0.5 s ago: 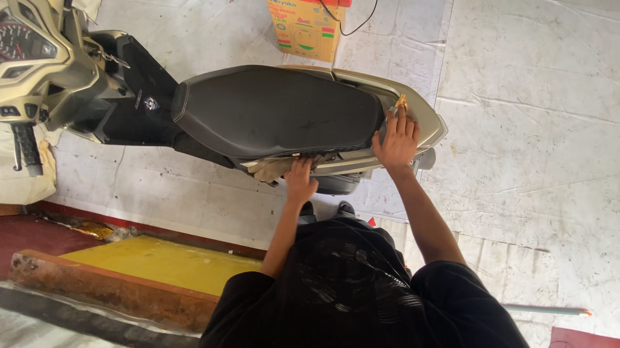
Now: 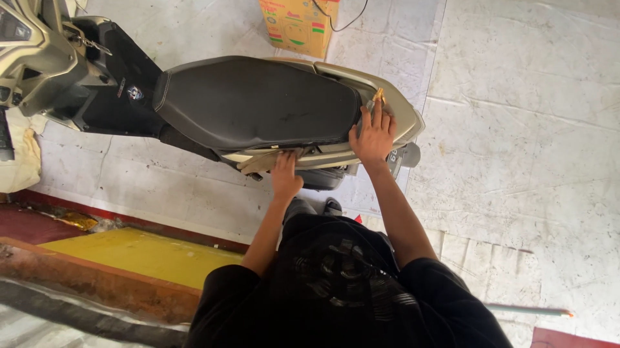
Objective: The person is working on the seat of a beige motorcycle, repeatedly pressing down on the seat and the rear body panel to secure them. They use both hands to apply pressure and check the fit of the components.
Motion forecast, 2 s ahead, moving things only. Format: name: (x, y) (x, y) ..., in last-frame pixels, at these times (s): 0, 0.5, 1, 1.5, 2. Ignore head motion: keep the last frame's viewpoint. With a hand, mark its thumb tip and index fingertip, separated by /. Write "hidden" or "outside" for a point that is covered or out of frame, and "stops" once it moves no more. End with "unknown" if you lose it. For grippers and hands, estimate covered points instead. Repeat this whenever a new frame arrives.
left hand: (292, 176)/(291, 151) (278, 170)/(274, 149) (274, 170)/(268, 148) (297, 174)/(295, 149) (301, 168)/(297, 149)

